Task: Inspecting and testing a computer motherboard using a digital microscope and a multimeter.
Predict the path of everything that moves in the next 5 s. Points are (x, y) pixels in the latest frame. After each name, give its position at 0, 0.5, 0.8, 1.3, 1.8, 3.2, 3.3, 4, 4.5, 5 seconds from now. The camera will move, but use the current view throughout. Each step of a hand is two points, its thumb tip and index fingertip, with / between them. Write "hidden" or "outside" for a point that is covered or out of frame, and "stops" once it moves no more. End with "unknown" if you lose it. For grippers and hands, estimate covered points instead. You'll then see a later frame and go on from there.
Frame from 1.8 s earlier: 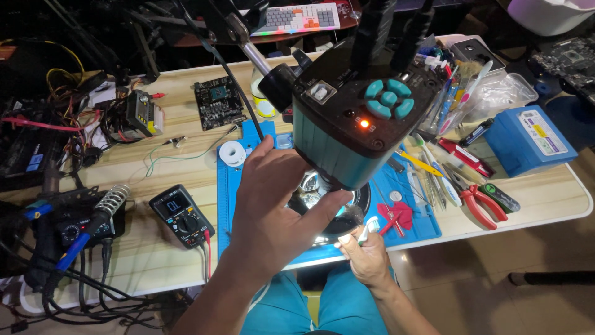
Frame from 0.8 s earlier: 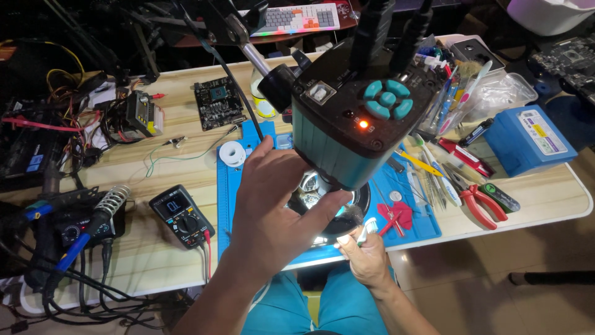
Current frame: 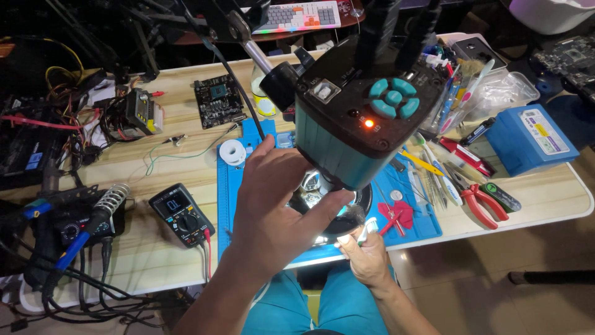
white and green toothbrush: (369, 228) (370, 228) (371, 230) (371, 241) (363, 236) (379, 204) (378, 205) (374, 220) stops
left hand: (345, 201)/(332, 170) (346, 200)/(334, 168) (346, 200)/(333, 169) (346, 199)/(332, 165) (344, 199)/(329, 172) (278, 169)/(268, 154) (277, 168)/(268, 155) (273, 164)/(267, 147) (268, 169)/(260, 146) (253, 190)/(258, 158)
right hand: (344, 238)/(338, 244) (345, 239)/(340, 244) (344, 239)/(340, 243) (342, 240)/(337, 245) (350, 237)/(348, 237) (366, 215)/(360, 221) (365, 216)/(359, 220) (358, 213)/(355, 200) (359, 214)/(353, 202) (356, 213)/(352, 204)

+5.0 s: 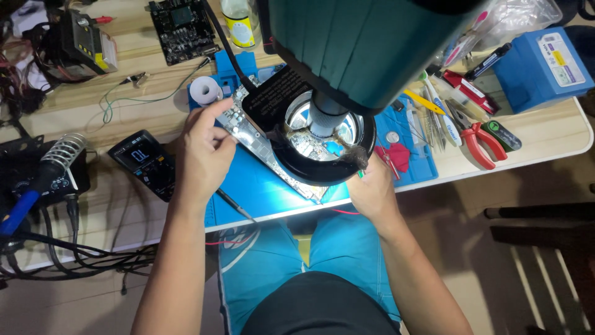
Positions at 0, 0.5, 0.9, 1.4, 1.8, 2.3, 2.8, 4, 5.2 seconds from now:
teal digital microscope with ring light: (351, 58) (351, 58) (351, 58) (351, 58) (351, 58) (351, 58) (351, 58) (314, 49) (309, 61)
graphics card circuit board: (290, 147) (280, 162) (282, 171) (280, 175) (281, 181) (276, 189) (276, 194) (291, 200) (296, 204)
white and green toothbrush: (362, 173) (364, 168) (375, 160) (366, 181) (360, 185) (355, 194) (365, 206) (364, 202) (361, 207)
left hand: (229, 140)/(231, 102) (228, 170)/(223, 143) (232, 191)/(222, 171) (229, 200)/(220, 181) (227, 208)/(218, 190) (224, 216)/(215, 197) (225, 222)/(218, 202) (322, 160)/(291, 76) (320, 137)/(319, 91)
right hand: (347, 164)/(342, 154) (346, 162)/(341, 151) (362, 168)/(355, 170) (347, 186)/(347, 187) (343, 189)/(339, 186) (340, 205)/(340, 204) (341, 213)/(344, 212) (335, 207)/(338, 210) (335, 209)/(339, 212)

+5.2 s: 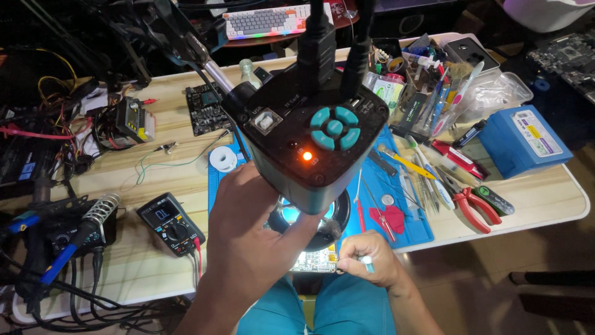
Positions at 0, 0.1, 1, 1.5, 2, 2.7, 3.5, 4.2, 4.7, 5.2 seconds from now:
teal digital microscope with ring light: (309, 151) (309, 151) (312, 147) (311, 147) (313, 148) (313, 148) (312, 146) (313, 146) (315, 145) (319, 143)

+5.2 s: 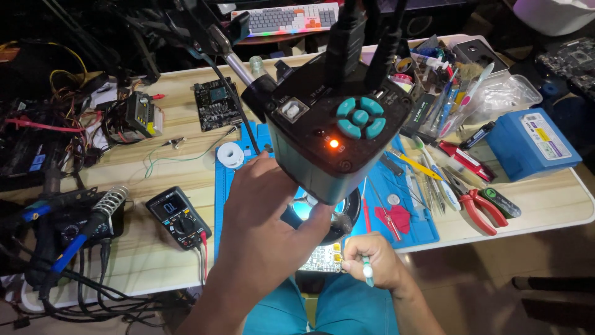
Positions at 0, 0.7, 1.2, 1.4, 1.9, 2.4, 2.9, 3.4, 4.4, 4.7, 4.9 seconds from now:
teal digital microscope with ring light: (329, 141) (335, 136) (346, 129) (352, 128) (353, 137) stops
graphics card circuit board: (313, 258) (313, 257) (316, 253) (317, 252) (284, 238) (293, 235) (305, 226) (316, 220) (306, 210) (309, 206) (309, 206)
white and green toothbrush: (367, 269) (366, 273) (361, 274) (356, 272) (342, 273) (322, 317) (360, 265) (416, 189) (414, 209) stops
red multimeter probe: (366, 216) (366, 216) (366, 216) (366, 216) (366, 216) (366, 216) (366, 216) (366, 216) (361, 226) (352, 223) (356, 219)
left hand: (323, 207)/(322, 179) (328, 203)/(326, 175) (332, 199)/(319, 173) (339, 204)/(316, 168) (278, 293)/(283, 286) (307, 277)/(311, 271) (294, 250)/(298, 242) (293, 230)/(291, 221) (305, 257)/(305, 247) (276, 264)/(278, 257) (271, 265)/(272, 256)
right hand: (347, 268)/(352, 267) (347, 267)/(355, 267) (346, 264)/(352, 263) (346, 264)/(353, 263) (341, 266)/(347, 268) (331, 297)/(333, 298) (357, 275)/(362, 243) (429, 210)/(429, 192) (373, 217)/(373, 223) (361, 214)/(366, 219) (366, 210)/(369, 204)

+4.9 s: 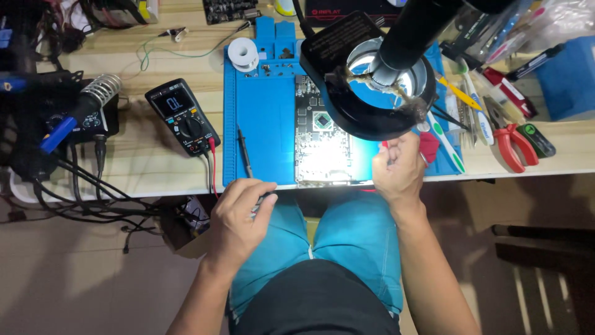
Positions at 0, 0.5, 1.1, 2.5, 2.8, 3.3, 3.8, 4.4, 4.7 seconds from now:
teal digital microscope with ring light: (414, 37) (414, 37) (414, 37) (435, 62) (440, 53) (438, 47) (429, 72) (398, 113) (397, 90)
graphics card circuit board: (322, 135) (322, 135) (330, 153) (329, 148) (333, 144) (334, 141) (337, 140) (329, 141) (340, 127)
red multimeter probe: (385, 149) (385, 156) (374, 167) hidden hidden hidden hidden hidden hidden
left hand: (276, 195)/(278, 186) (303, 185)/(305, 176) (333, 144)/(324, 95) (389, 119)/(397, 68) (400, 116)/(399, 63) (404, 121)/(404, 69) (399, 123)/(392, 84) (375, 134)/(369, 100) (389, 119)/(371, 95)
right hand: (383, 148)/(388, 140) (367, 180)/(366, 166) (359, 188)/(358, 188) (355, 191)/(361, 192) (351, 191)/(354, 187) (348, 194)/(347, 186) (346, 191)/(344, 186) (349, 179)/(357, 181) (340, 175)/(342, 171)

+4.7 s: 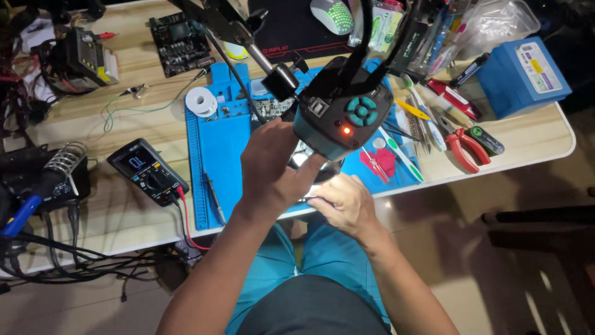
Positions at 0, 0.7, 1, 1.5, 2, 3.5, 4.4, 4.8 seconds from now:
teal digital microscope with ring light: (337, 126) (308, 133) (306, 120) (272, 53) (310, 82) (319, 85) (332, 90) (332, 90)
graphics card circuit board: (299, 158) (291, 168) (295, 169) (285, 171) (294, 160) (300, 161) (275, 165) (275, 165)
red multimeter probe: hidden (317, 183) (319, 182) (317, 183) (319, 187) (322, 185) (326, 190) (340, 190)
left hand: (332, 154)/(312, 134) (314, 144)/(297, 136) (309, 152)/(302, 134) (309, 107)/(286, 89) (325, 140)/(308, 119) (316, 142)/(310, 104) (213, 173)/(197, 146) (210, 210)/(222, 189)
right hand: (309, 201)/(311, 197) (307, 197)/(311, 196) (312, 200)/(311, 198) (311, 203)/(312, 197) (311, 203)/(311, 195) (313, 203)/(313, 197) (314, 204)/(316, 200) (342, 189)/(326, 188)

